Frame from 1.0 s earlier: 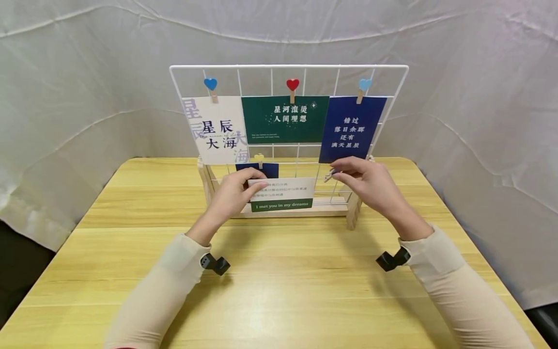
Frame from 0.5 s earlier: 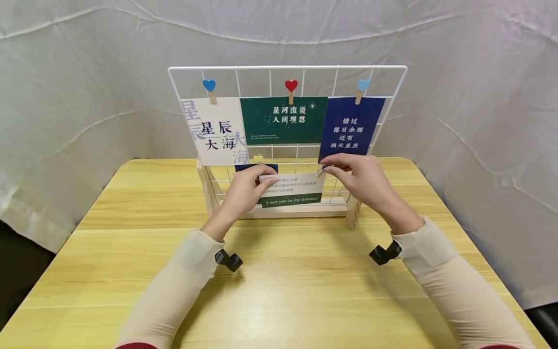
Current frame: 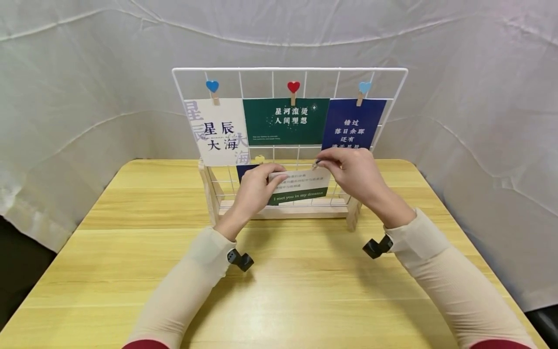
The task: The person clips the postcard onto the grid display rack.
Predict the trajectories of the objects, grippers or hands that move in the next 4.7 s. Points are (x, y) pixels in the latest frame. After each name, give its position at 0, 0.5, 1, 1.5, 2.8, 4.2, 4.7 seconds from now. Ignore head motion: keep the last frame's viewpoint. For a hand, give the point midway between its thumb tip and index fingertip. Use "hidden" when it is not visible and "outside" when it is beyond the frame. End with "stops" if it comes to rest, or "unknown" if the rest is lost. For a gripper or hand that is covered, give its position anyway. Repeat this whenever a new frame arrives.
white postcard with green stripe: (298, 187) (301, 184) (302, 182) (302, 180) (303, 180) (307, 182) (312, 180)
right hand: (319, 161) (314, 160) (312, 159) (308, 157) (314, 158) (370, 167) (369, 170)

